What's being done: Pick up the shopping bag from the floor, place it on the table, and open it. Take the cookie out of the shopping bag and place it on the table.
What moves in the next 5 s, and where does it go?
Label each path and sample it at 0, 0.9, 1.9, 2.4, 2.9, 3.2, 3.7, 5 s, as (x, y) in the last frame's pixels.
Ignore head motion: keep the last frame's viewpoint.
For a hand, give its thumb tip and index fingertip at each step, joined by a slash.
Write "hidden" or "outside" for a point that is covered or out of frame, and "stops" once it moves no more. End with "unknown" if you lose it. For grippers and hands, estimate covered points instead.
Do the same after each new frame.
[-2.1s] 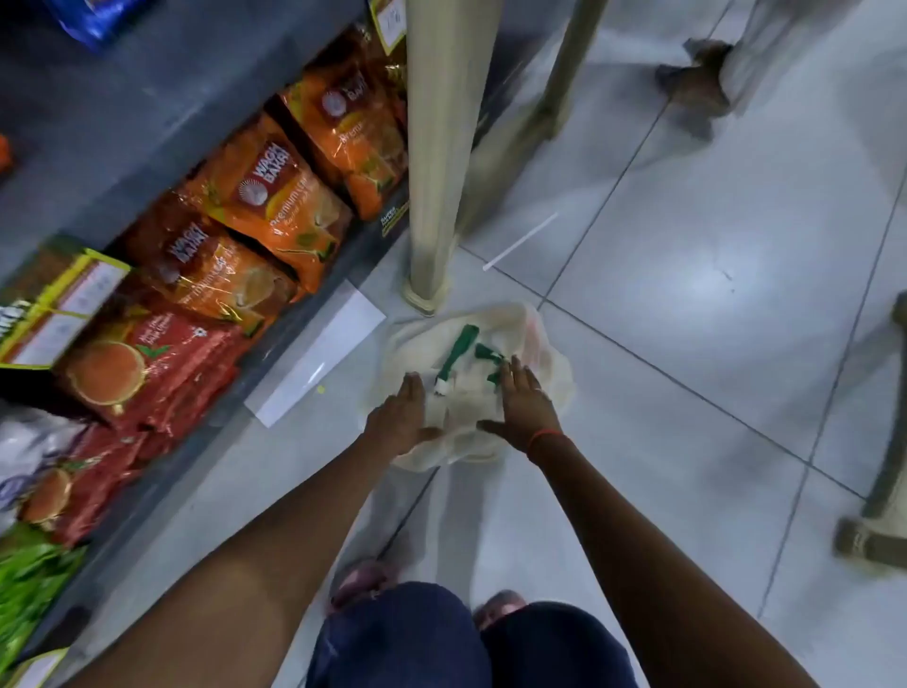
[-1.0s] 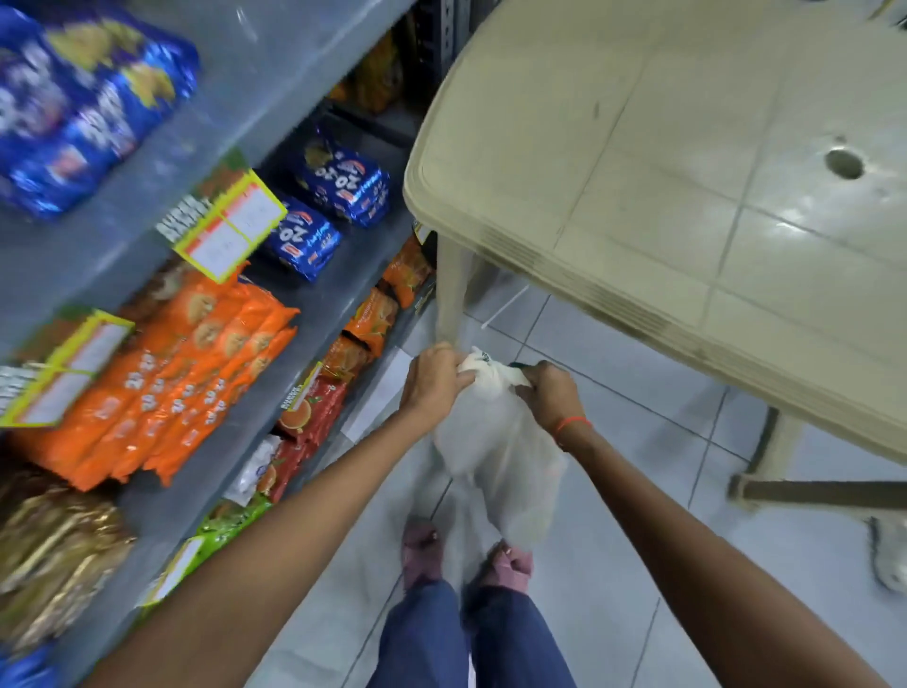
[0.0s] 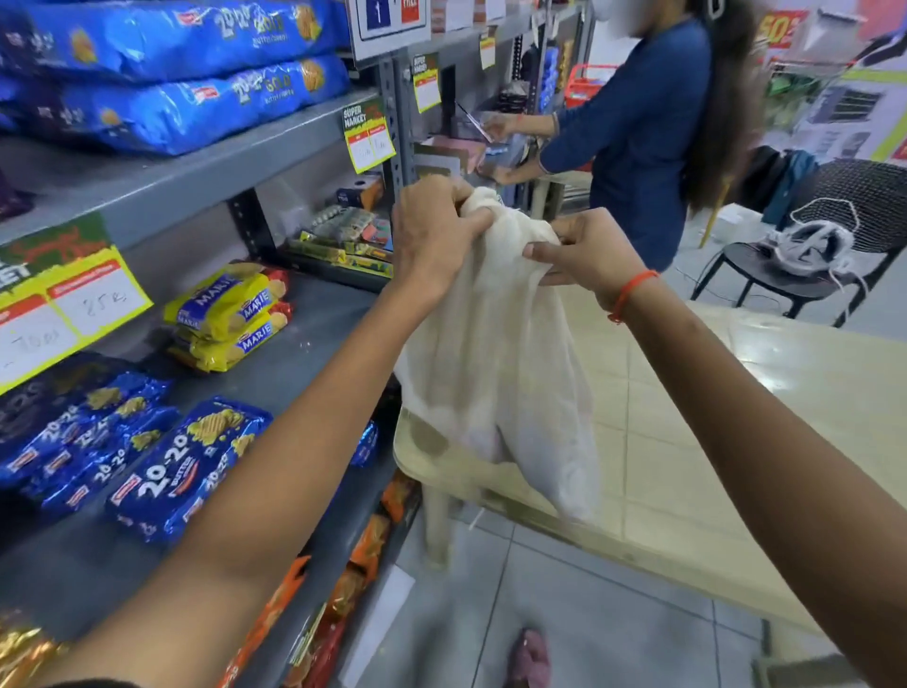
white cloth shopping bag with green handles: (499, 355) (516, 397) (516, 388) (509, 400) (510, 398) (512, 394) (515, 401) (510, 405)
left hand: (487, 212)/(472, 230) (456, 389)/(452, 373) (463, 371)/(457, 354) (497, 383)/(490, 377) (503, 377)/(495, 361) (478, 370)/(477, 372) (518, 386)/(511, 388) (443, 367)/(471, 329)
right hand: (527, 252)/(534, 257) (505, 384)/(518, 360) (564, 331)/(564, 332) (531, 370)/(533, 369) (514, 407)/(515, 396) (556, 421)/(567, 422) (538, 442)/(551, 397) (538, 405)/(552, 383)

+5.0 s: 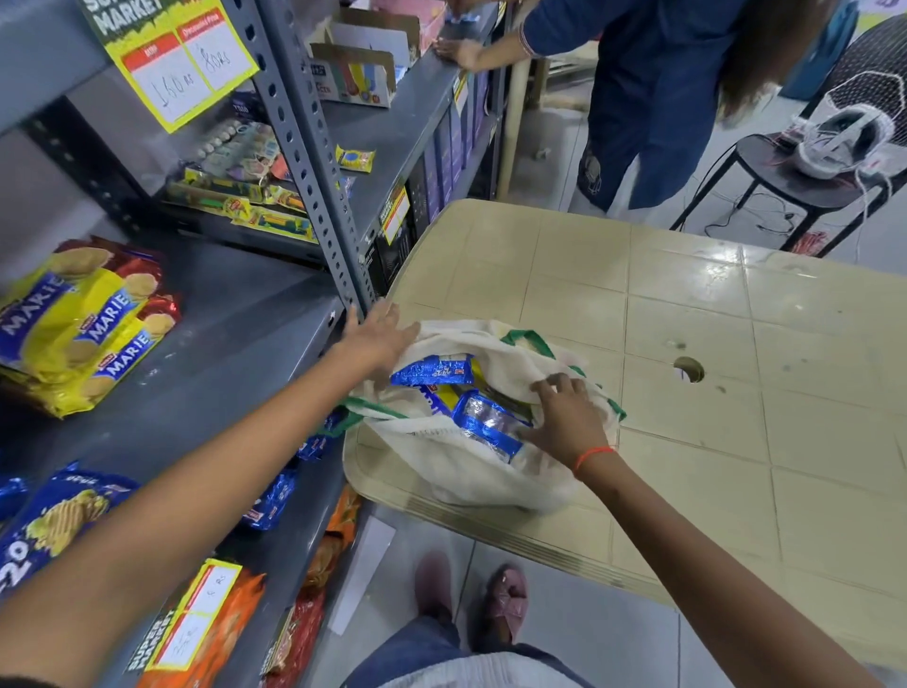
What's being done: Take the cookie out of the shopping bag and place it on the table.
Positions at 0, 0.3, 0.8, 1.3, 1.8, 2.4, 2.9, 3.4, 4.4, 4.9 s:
white cloth shopping bag with green handles: (479, 426) (479, 425) (476, 418) (479, 417) (479, 417) (479, 417) (479, 417) (490, 407) (514, 409) (514, 409)
blue 20-20 butter cookie pack: (432, 370) (432, 370) (432, 370) (445, 366) (458, 327) (614, 370) (658, 386) (670, 369) stops
blue 20-20 butter cookie pack: (490, 423) (490, 423) (490, 423) (490, 423) (490, 423) (490, 423) (490, 423) (482, 419) (532, 353) (636, 395)
left hand: (391, 379)/(427, 320) (451, 413)/(485, 354) (389, 380)/(418, 309) (420, 395)/(431, 330) (448, 341)/(439, 315) (599, 374)/(592, 368) (644, 399)/(644, 383) (542, 384)/(534, 357) (489, 341)/(491, 383) (614, 387)/(609, 383)
right hand: (514, 424)/(532, 388) (498, 457)/(532, 395) (511, 454)/(540, 380) (469, 408)/(490, 390) (456, 366)/(470, 331) (634, 367)/(626, 368) (672, 395)/(676, 382) (576, 375)/(573, 359) (544, 363)/(544, 330) (669, 372)/(654, 369)

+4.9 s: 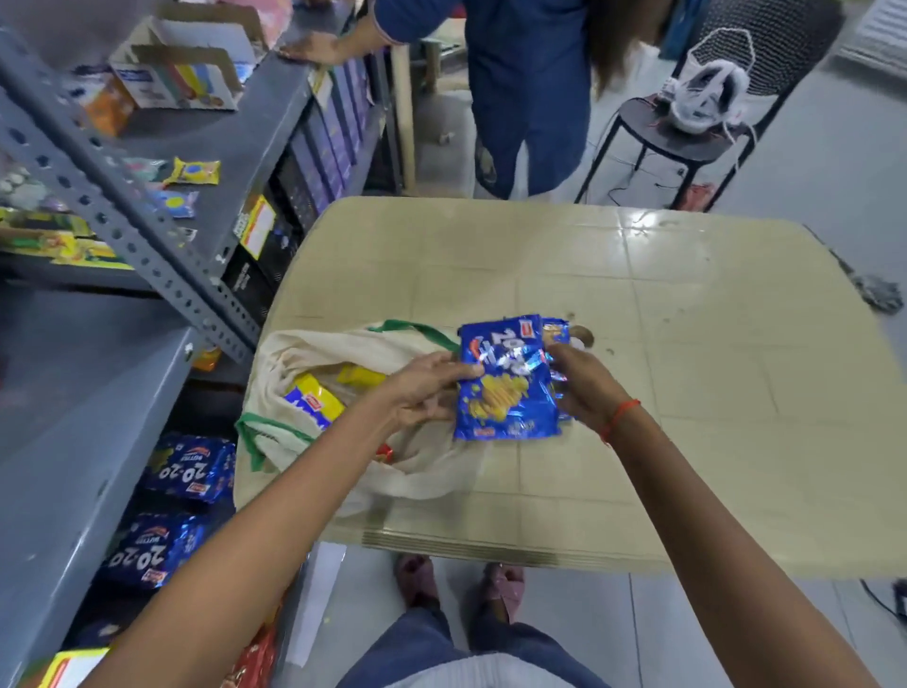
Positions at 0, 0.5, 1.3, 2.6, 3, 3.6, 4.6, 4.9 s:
blue 20-20 butter cookie pack: (506, 377) (550, 476) (541, 464) stops
yellow and red Marie biscuit pack: (323, 406) (323, 406) (323, 412) (410, 366) (597, 335) (640, 339) stops
yellow and red Marie biscuit pack: (361, 376) (361, 376) (361, 376) (361, 376) (361, 376) (361, 376) (400, 373) (391, 359)
left hand: (480, 375)/(481, 370) (535, 478)/(520, 447) (414, 430)/(408, 434) (378, 363)/(387, 368) (583, 346)/(579, 336) (619, 352)/(612, 337) (421, 366)/(410, 380) (396, 354)/(395, 371)
right hand: (535, 349)/(523, 348) (565, 450)/(567, 441) (434, 403)/(427, 396) (423, 373)/(425, 364) (614, 344)/(617, 337) (652, 342)/(659, 335) (433, 375)/(444, 355) (419, 367)/(427, 347)

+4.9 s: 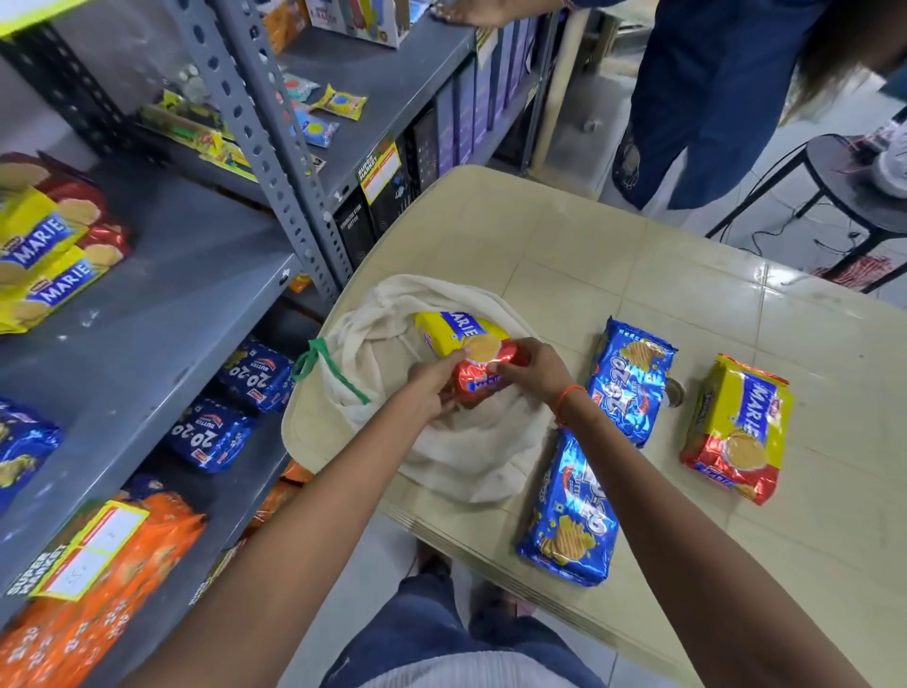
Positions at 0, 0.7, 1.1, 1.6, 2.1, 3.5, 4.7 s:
blue 20-20 butter cookie pack: (629, 380) (629, 380) (629, 380) (629, 380) (629, 380) (629, 380) (613, 435)
blue 20-20 butter cookie pack: (572, 508) (572, 508) (572, 508) (590, 510) (596, 490) (654, 386) (644, 385)
yellow and red Marie biscuit pack: (465, 349) (587, 452) (719, 568) (716, 570) (716, 570) (735, 566) (763, 422)
left hand: (472, 346)/(464, 361) (581, 488)/(560, 459) (721, 615)/(728, 581) (616, 496)/(598, 455) (588, 481)/(574, 465) (754, 581)/(746, 546) (676, 355)/(631, 352)
right hand: (490, 367)/(505, 349) (605, 444)/(606, 440) (743, 562)/(735, 564) (669, 509)/(691, 499) (612, 485)/(618, 483) (755, 556)/(773, 560) (638, 418)/(616, 427)

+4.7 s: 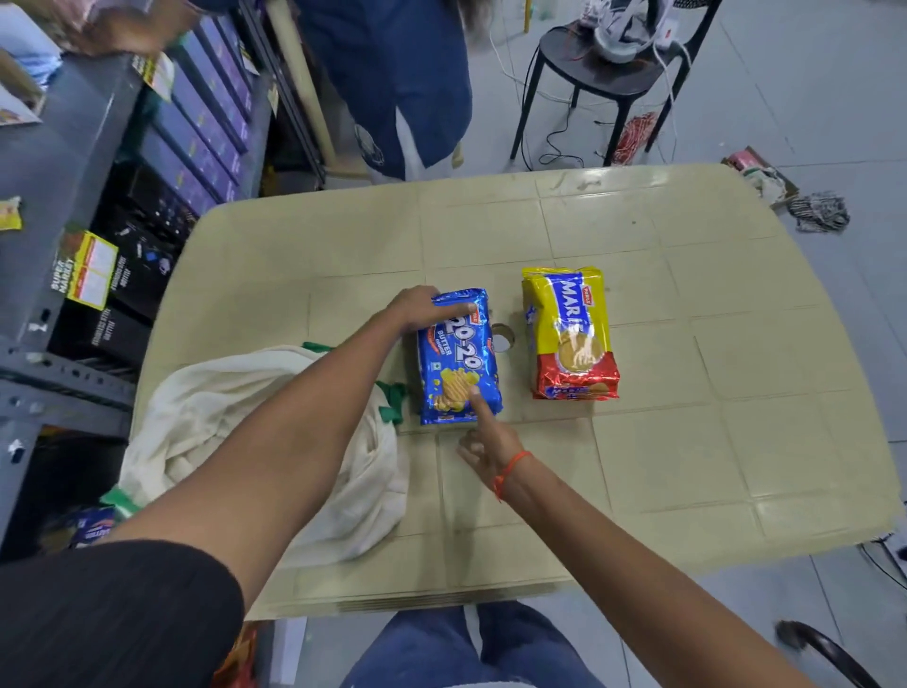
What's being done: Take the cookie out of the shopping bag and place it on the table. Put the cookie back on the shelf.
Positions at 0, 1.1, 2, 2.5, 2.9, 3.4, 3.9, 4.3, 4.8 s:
blue 20-20 butter cookie pack: (459, 411) (80, 602) outside outside outside stops
blue 20-20 butter cookie pack: (458, 355) (69, 503) outside outside outside stops
yellow and red Marie biscuit pack: (574, 386) (574, 386) (574, 386) (574, 386) (574, 386) (574, 386) (574, 386) (577, 381) (593, 339)
yellow and red Marie biscuit pack: (570, 329) (570, 329) (570, 329) (570, 329) (570, 329) (570, 329) (565, 330) (567, 331) (550, 339)
left hand: (476, 309)/(445, 322) outside outside outside outside (310, 370)/(275, 375) (557, 279)/(511, 296) (564, 289)/(550, 291) (534, 297)/(520, 316)
right hand: (465, 389)/(457, 404) (99, 459)/(104, 491) outside outside outside (332, 315)/(375, 294) (577, 327)/(629, 325) (585, 343)/(591, 374) (578, 344)/(569, 357)

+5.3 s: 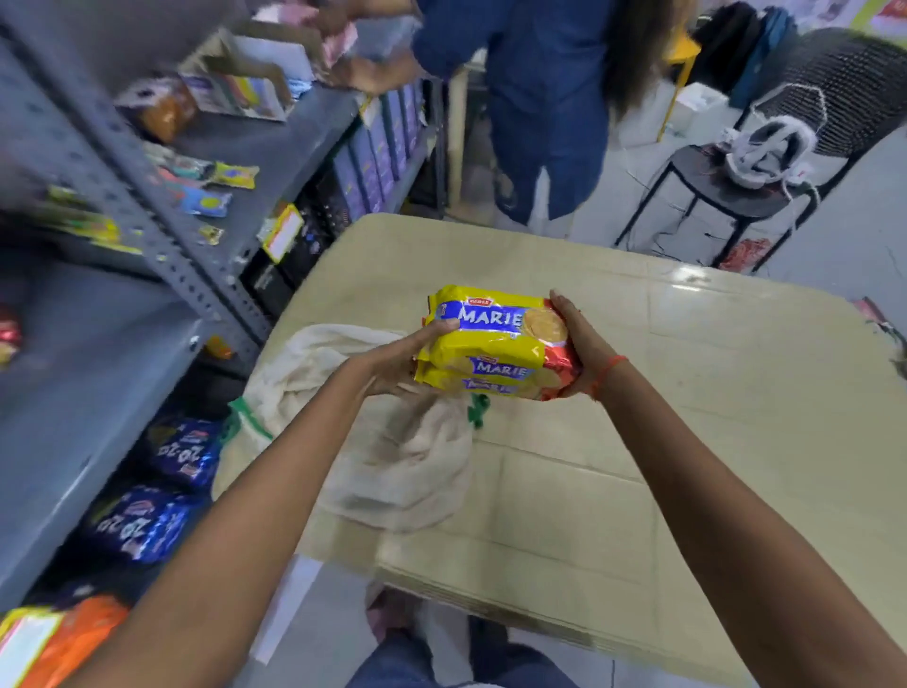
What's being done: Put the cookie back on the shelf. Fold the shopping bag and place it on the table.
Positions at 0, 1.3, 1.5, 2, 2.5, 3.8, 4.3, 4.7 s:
white cloth shopping bag with green handles: (361, 426) (361, 426) (361, 426) (361, 426) (368, 426) (401, 424) (402, 423) (403, 341)
yellow and red Marie biscuit pack: (492, 377) (46, 409) (51, 410) (23, 425) (23, 425) (23, 425) (23, 425) hidden
yellow and red Marie biscuit pack: (496, 329) outside outside outside stops
left hand: (450, 321)/(451, 348) outside outside (120, 382)/(10, 407) (296, 396)/(269, 380) (340, 419)/(296, 405) (328, 379)/(314, 382) (202, 197)/(221, 218)
right hand: (540, 292)/(512, 326) outside/(30, 328) outside/(55, 317) (189, 324)/(218, 341) (405, 427)/(410, 420) (479, 405)/(493, 409) (497, 408)/(509, 400) (628, 267)/(626, 261)

